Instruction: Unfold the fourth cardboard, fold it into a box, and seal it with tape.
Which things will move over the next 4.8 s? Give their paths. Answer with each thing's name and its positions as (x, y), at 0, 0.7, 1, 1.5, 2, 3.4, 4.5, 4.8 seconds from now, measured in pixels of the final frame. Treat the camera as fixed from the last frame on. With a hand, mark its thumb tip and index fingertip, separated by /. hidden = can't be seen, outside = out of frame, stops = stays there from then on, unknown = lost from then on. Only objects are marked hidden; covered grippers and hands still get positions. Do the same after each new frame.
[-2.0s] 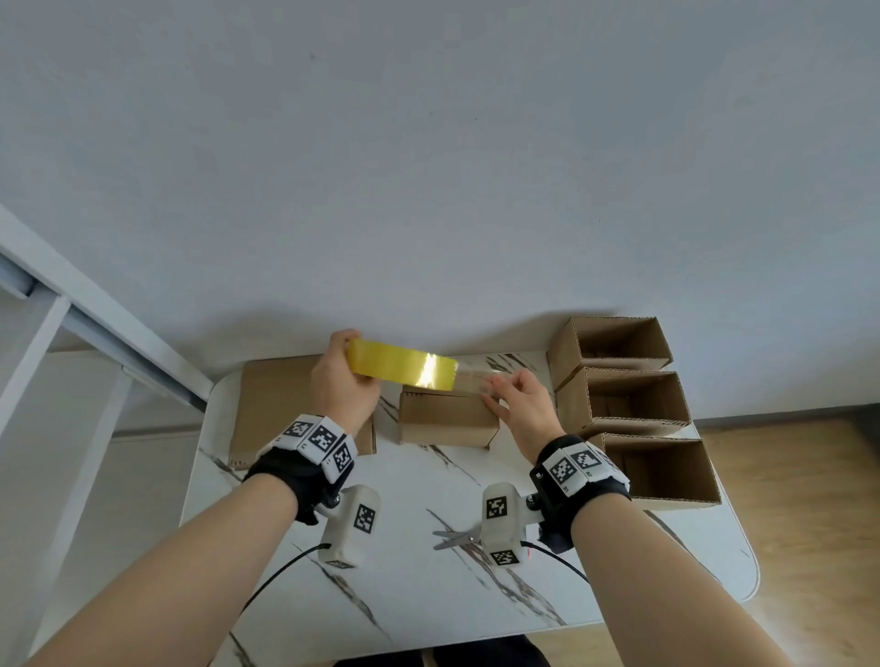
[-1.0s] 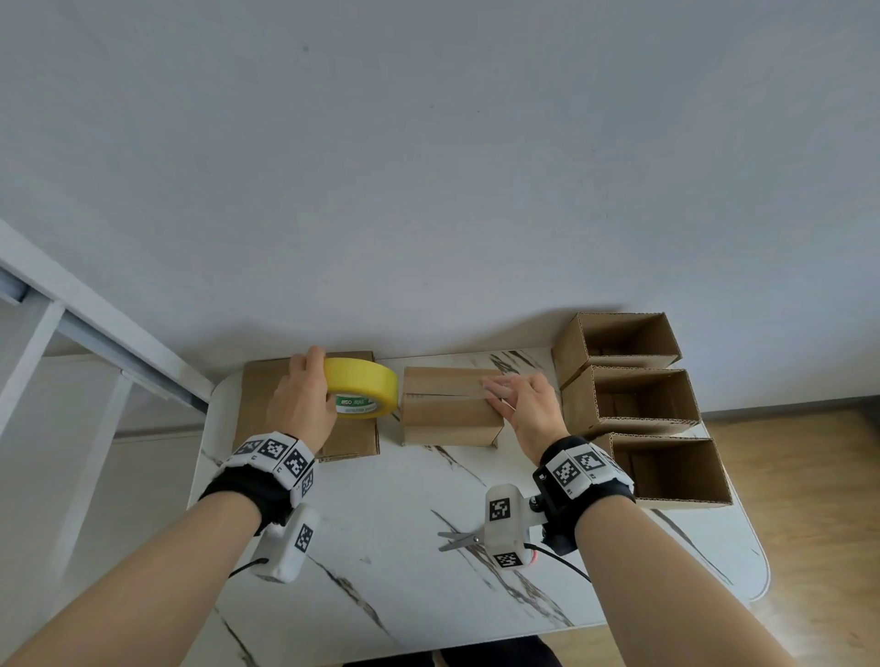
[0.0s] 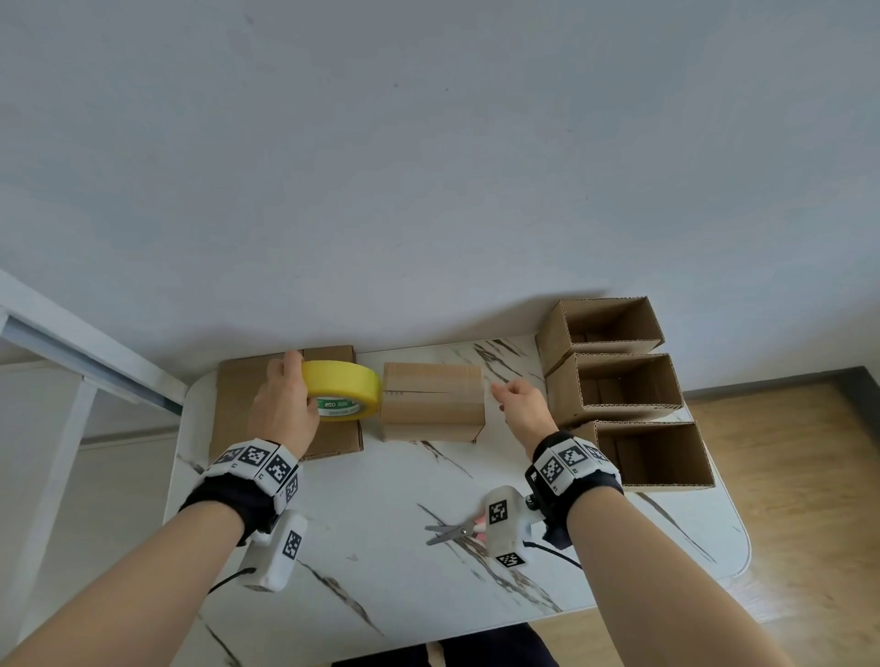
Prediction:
yellow tape roll: (340, 389) (343, 392) (348, 393) (351, 395) (353, 401) (334, 432) stops
pink-handled scissors: (467, 529) (467, 529) (467, 529) (467, 529) (467, 529) (475, 526) (414, 454) (406, 446)
small brown cardboard box: (433, 402) (433, 402) (437, 393) (437, 388) (439, 390) (414, 410) stops
left hand: (310, 403)/(298, 369) (315, 404)/(302, 372) (321, 404)/(305, 378) (330, 408)/(308, 382) (372, 400)/(364, 379) (373, 419)/(367, 392) stops
right hand: (497, 382)/(496, 395) (491, 378)/(487, 377) (476, 371)/(476, 392) (389, 419)/(392, 367) (398, 413)/(396, 373) (487, 531)/(488, 503) (396, 449)/(404, 491) (392, 445)/(402, 482)

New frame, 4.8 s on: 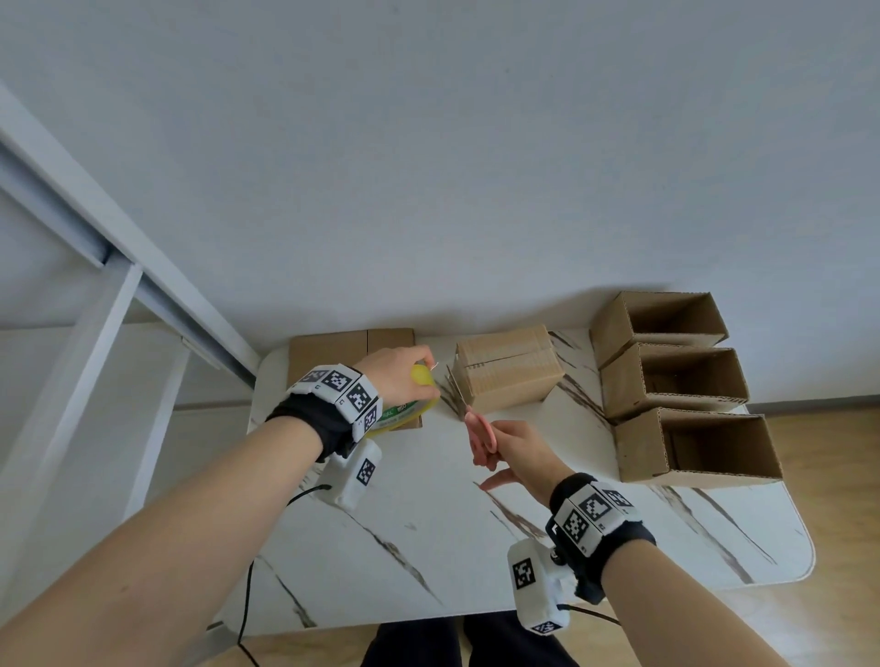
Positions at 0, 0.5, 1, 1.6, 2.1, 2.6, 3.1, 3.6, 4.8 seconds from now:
yellow tape roll: (406, 397) (401, 393) (390, 361) (397, 430) (400, 467) (406, 481) stops
pink-handled scissors: (473, 418) (480, 421) (487, 419) (480, 425) (480, 426) (483, 423) (470, 439) (474, 458) (496, 480)
left hand: (438, 392)/(431, 369) (434, 390)/(430, 366) (411, 365)/(410, 341) (420, 448)/(428, 422) (431, 505)/(452, 462) (407, 403)/(433, 368) (409, 370)/(457, 361) (442, 377)/(459, 367) (437, 371)/(442, 355)
right hand: (465, 413)/(471, 450) (472, 423)/(480, 449) (480, 424)/(488, 448) (470, 434)/(493, 448) (468, 439)/(495, 447) (472, 439)/(499, 444) (457, 453)/(491, 452) (469, 458)/(496, 472) (522, 453)/(523, 449)

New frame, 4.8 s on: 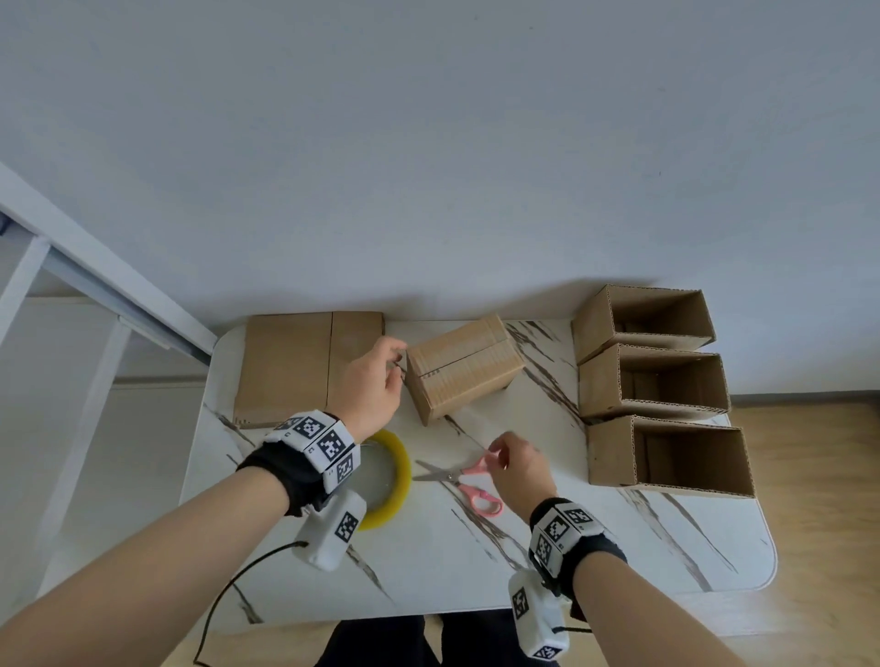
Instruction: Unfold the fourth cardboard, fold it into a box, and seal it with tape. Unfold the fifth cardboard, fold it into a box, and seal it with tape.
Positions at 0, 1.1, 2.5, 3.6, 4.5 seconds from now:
small brown cardboard box: (463, 367) (465, 355) (486, 357) (522, 325) (522, 322)
left hand: (398, 366)/(405, 348) (449, 380)/(446, 335) (438, 339)/(442, 337) (468, 330)/(465, 309) (239, 379)/(253, 355)
right hand: (488, 452)/(490, 447) (467, 363)/(467, 323) (547, 332)/(520, 352) (573, 320)/(572, 301) (375, 362)/(383, 348)

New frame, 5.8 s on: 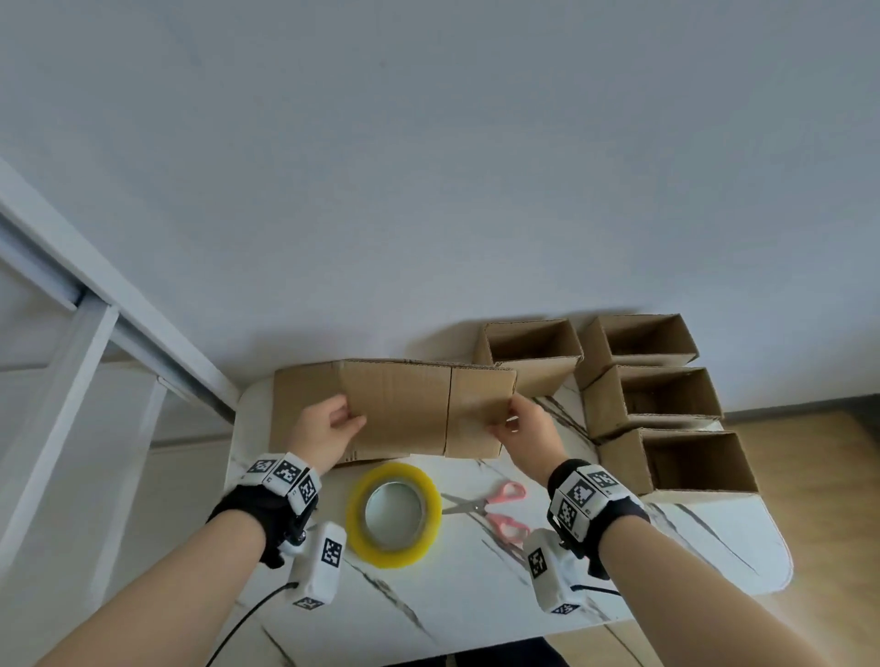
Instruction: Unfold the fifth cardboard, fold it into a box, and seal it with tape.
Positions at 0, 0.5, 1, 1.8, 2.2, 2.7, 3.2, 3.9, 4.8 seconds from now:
yellow tape roll: (393, 514) (393, 514) (393, 514) (393, 514) (393, 514) (393, 514) (393, 514) (394, 511) (415, 424)
small brown cardboard box: (426, 410) (500, 417) (500, 416) (492, 423) (496, 428) (498, 428) (493, 428) stops
left hand: (365, 419)/(364, 417) (424, 381)/(422, 394) (436, 388)/(442, 398) (466, 421)/(456, 387) (463, 425)/(464, 397) (482, 446)/(469, 423) (477, 426)/(463, 413) (424, 552)/(419, 493) (419, 436)/(443, 389)
right hand: (493, 424)/(492, 411) (556, 441)/(555, 424) (555, 430)/(535, 410) (528, 410)/(529, 395) (529, 417)/(527, 391) (541, 418)/(522, 393) (495, 443)/(489, 403) (501, 447)/(492, 409) (503, 434)/(486, 413)

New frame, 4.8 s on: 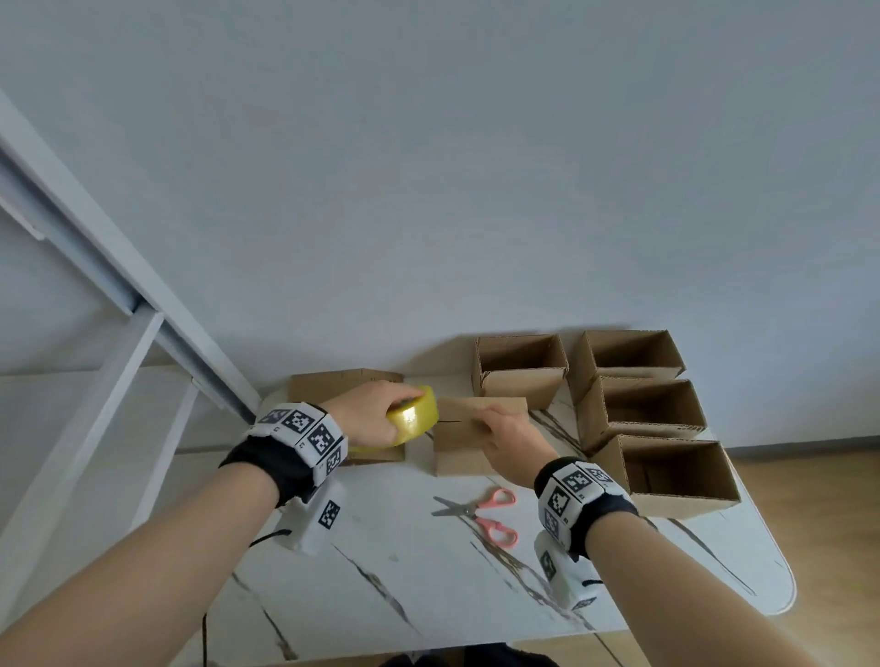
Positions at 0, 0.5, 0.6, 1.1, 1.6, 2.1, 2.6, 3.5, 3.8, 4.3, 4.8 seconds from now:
yellow tape roll: (401, 419) (447, 412) (453, 412) (450, 405) (459, 384) (469, 384) (454, 382) (393, 403) (383, 409) (397, 413) (399, 416)
left hand: (402, 428)/(428, 389) (461, 411)/(469, 408) (467, 413)/(470, 415) (465, 401)/(476, 399) (480, 377)/(470, 380) (485, 385)/(444, 387) (482, 379)/(434, 383) (428, 403)/(376, 385) (422, 410)/(372, 394) (438, 413)/(382, 396) (444, 415)/(393, 407)
right hand: (484, 434)/(471, 415) (482, 398)/(466, 391) (484, 397)/(471, 397) (486, 393)/(480, 394) (504, 381)/(500, 386) (512, 397)/(523, 402) (505, 400)/(523, 397) (514, 413)/(537, 395) (518, 413)/(539, 396) (530, 412)/(547, 397) (530, 416)/(549, 392)

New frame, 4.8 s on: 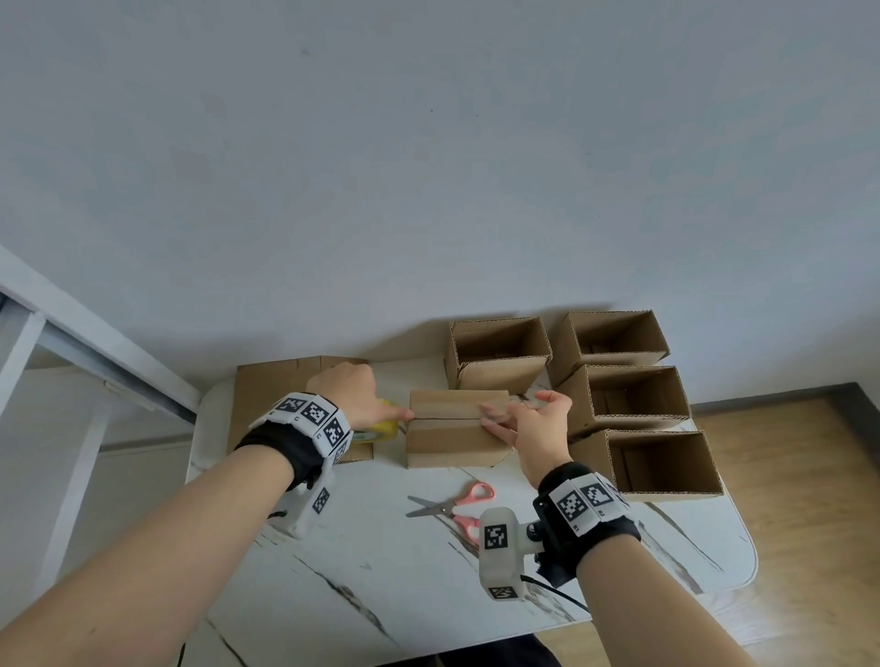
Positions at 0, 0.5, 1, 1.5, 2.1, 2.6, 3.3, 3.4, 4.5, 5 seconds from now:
yellow tape roll: (367, 424) (371, 425) (374, 431) (377, 436) (377, 447) (370, 438) (349, 452) (350, 453) (335, 472) (333, 472)
pink-handled scissors: (451, 509) (451, 509) (451, 509) (451, 509) (451, 509) (451, 509) (451, 509) (451, 509) (434, 512) (421, 490)
left hand: (419, 417)/(359, 412) (419, 416)/(361, 414) (417, 416)/(362, 415) (425, 419)/(368, 425) (419, 413)/(371, 435) (389, 424)/(400, 414) (383, 440)/(382, 428) (382, 439)/(383, 428) (371, 452)/(373, 443) (369, 452)/(371, 442)
right hand: (513, 414)/(533, 386) (537, 416)/(548, 396) (515, 414)/(523, 412) (491, 409)/(518, 383) (409, 451)/(418, 396) (423, 456)/(412, 424) (458, 515)/(460, 497) (470, 521)/(474, 512) (426, 539)/(429, 549) (407, 504)/(413, 532)

